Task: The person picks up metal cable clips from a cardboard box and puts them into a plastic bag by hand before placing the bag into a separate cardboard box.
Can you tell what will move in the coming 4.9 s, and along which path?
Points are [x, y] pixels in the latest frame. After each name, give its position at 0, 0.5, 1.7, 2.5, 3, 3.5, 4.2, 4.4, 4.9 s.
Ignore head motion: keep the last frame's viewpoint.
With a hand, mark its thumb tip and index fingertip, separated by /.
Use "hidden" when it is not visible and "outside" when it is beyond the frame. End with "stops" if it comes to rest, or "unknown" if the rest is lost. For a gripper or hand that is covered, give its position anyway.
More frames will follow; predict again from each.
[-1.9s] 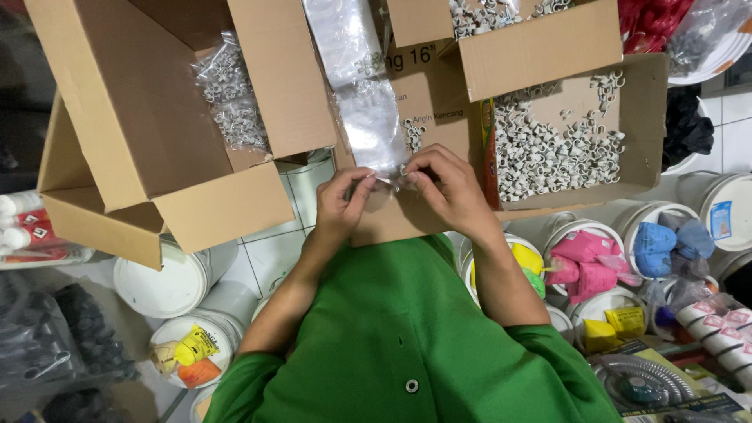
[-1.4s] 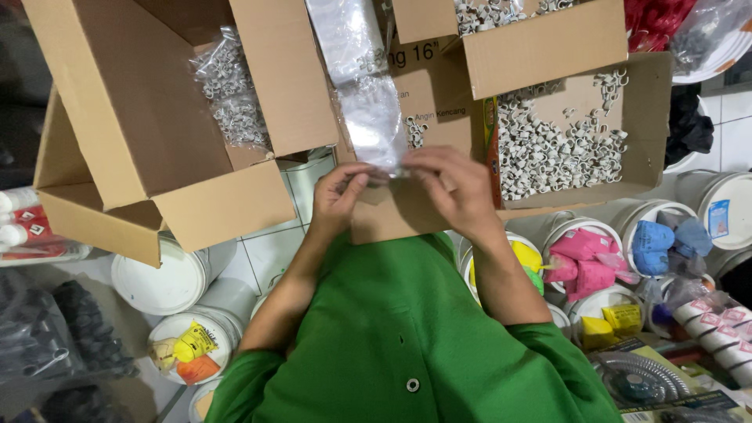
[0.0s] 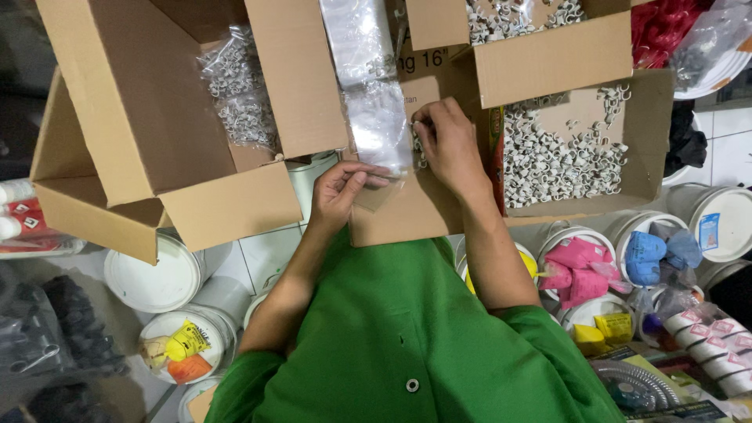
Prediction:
right hand: [419, 124]/[422, 117] [428, 127]/[428, 119] [413, 174]/[412, 162] [420, 148]/[425, 130] [427, 146]/[427, 129] [440, 143]/[441, 130] [414, 171]/[413, 157] [419, 164]/[414, 151] [420, 134]/[423, 125]

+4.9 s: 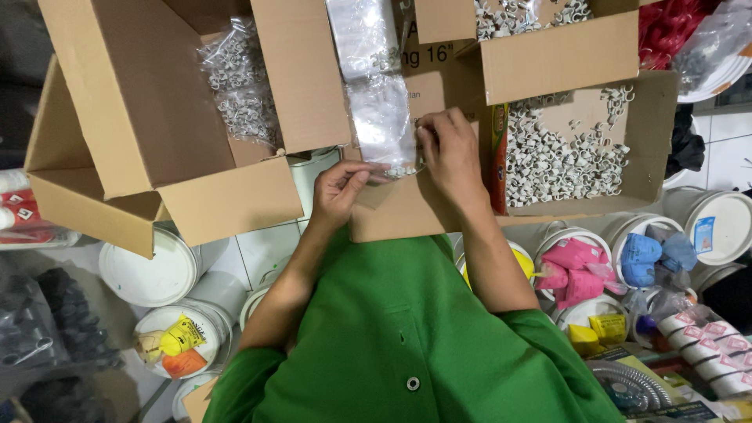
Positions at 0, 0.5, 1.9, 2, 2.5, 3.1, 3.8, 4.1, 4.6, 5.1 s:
small clear plastic bag: [394, 172] [393, 170] [391, 169] [391, 170] [394, 169] [395, 168] [405, 168] [430, 156] [451, 109] [445, 95]
left hand: [365, 174]/[375, 169] [366, 173]/[375, 169] [362, 171]/[373, 167] [362, 171]/[373, 167] [365, 173]/[375, 169] [367, 173]/[376, 171] [384, 157]/[395, 149] [398, 145]/[413, 137] [418, 120]/[434, 102] [422, 84]/[428, 75]
right hand: [423, 132]/[426, 123] [432, 143]/[433, 135] [442, 161]/[435, 142] [436, 156]/[433, 144] [439, 158]/[441, 149] [419, 163]/[419, 152] [439, 185]/[429, 161] [464, 172]/[464, 151] [476, 122]/[486, 100] [504, 23]/outside

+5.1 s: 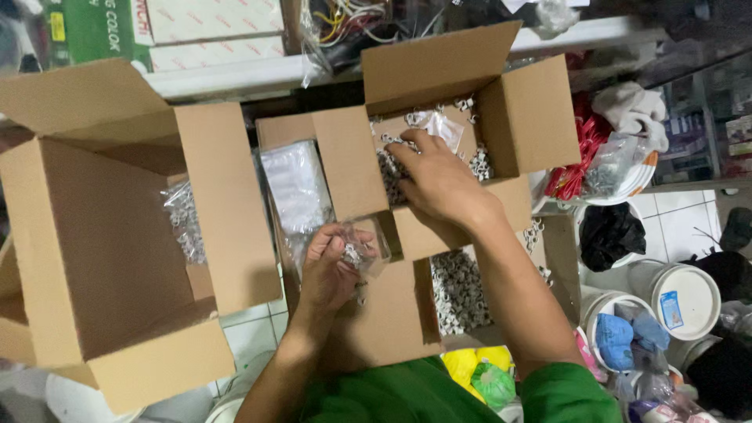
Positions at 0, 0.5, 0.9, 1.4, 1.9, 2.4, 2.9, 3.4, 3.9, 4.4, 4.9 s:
small clear plastic bag: [362, 248] [362, 240] [359, 245] [345, 289] [335, 309] [329, 317] [332, 318] [335, 322] stops
handful of cable clips: [394, 170] [389, 170] [388, 171] [383, 160] [382, 243] [363, 269] [370, 267] stops
left hand: [338, 242]/[345, 232] [338, 237]/[344, 230] [337, 244]/[344, 235] [322, 282]/[329, 273] [309, 295]/[318, 288] [305, 300]/[315, 292] [309, 302]/[321, 291] [315, 309]/[323, 292] [319, 307]/[327, 293] [321, 309]/[329, 294] [321, 310]/[331, 302]
right hand: [402, 189]/[389, 146] [388, 196]/[379, 142] [394, 167]/[376, 143] [399, 164]/[386, 146] [405, 248]/[377, 227] [369, 282]/[359, 262] [382, 283]/[383, 252] [392, 277]/[392, 259] [396, 280]/[395, 271] [394, 282]/[394, 274] [381, 309]/[383, 299]

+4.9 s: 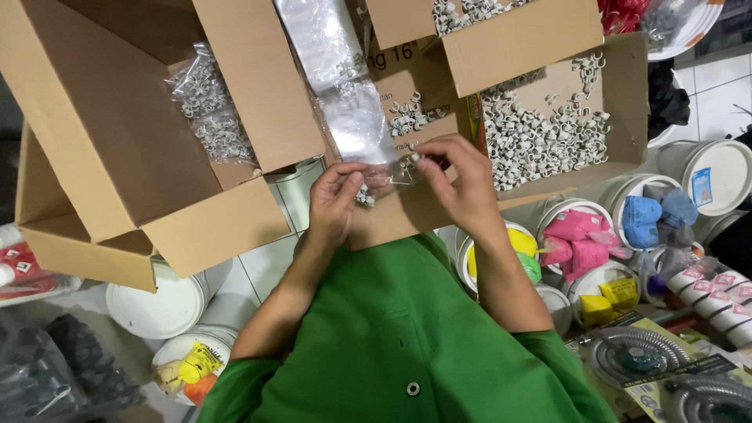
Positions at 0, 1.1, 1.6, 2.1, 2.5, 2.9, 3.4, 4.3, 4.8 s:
right hand: [423, 161]/[425, 149] [441, 138]/[434, 125] [418, 154]/[418, 146] [415, 166]/[416, 154] [430, 159]/[432, 149] [417, 174]/[412, 159] [410, 156]/[411, 146] [414, 182]/[425, 154] [402, 181]/[407, 164]

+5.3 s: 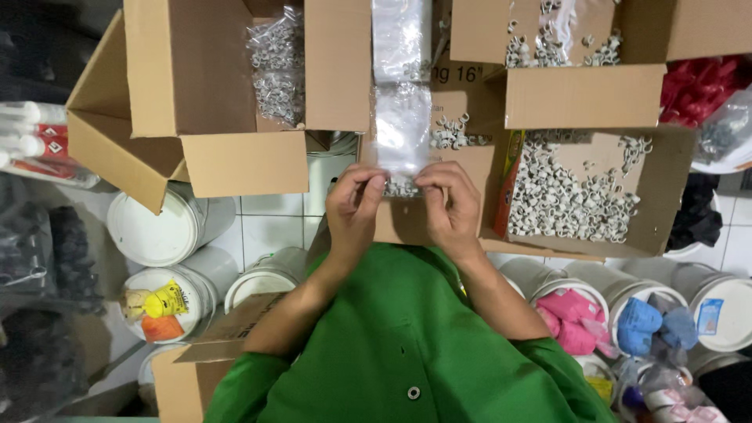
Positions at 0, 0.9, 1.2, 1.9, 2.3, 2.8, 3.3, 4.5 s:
small clear plastic bag: [401, 183] [244, 107] [235, 123] [259, 40] [187, 25] [185, 21] outside [272, 48]
left hand: [380, 177]/[383, 174] [246, 141]/[241, 119] [230, 138]/[223, 123] [187, 80]/[174, 45] [188, 28]/[187, 3] [182, 2]/[188, 5] [187, 19]/outside [172, 37]/outside
right hand: [430, 184]/[425, 180] [285, 138]/[274, 119] [278, 140]/[281, 132] [280, 64]/[296, 45] [244, 60]/[260, 40] [234, 51]/[250, 37] [208, 21]/outside [292, 59]/[289, 50]

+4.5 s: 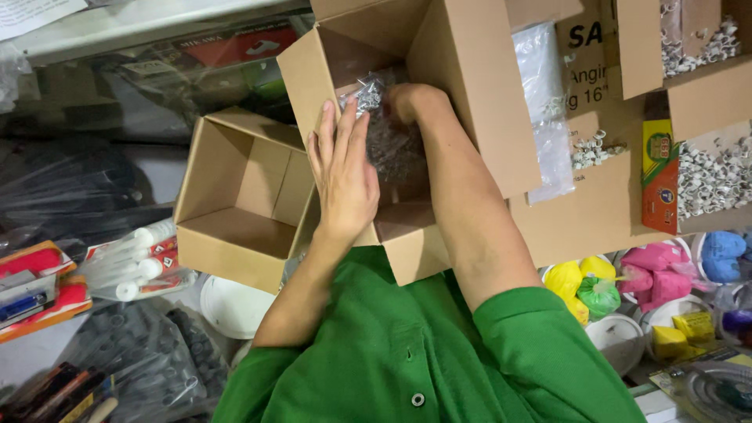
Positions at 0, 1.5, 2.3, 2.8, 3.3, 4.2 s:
small clear plastic bag: [385, 123] [420, 123] stops
left hand: [359, 168]/[363, 114] [606, 281]/[631, 246] [572, 241]/[572, 193] [560, 197]/[566, 175] [566, 183]/[567, 176] [554, 186]/[561, 176]
right hand: [401, 126]/[391, 116] [621, 215]/[618, 201] [631, 194]/[640, 178] [587, 214]/[595, 200] [575, 213]/[585, 191] [579, 220]/[587, 213]

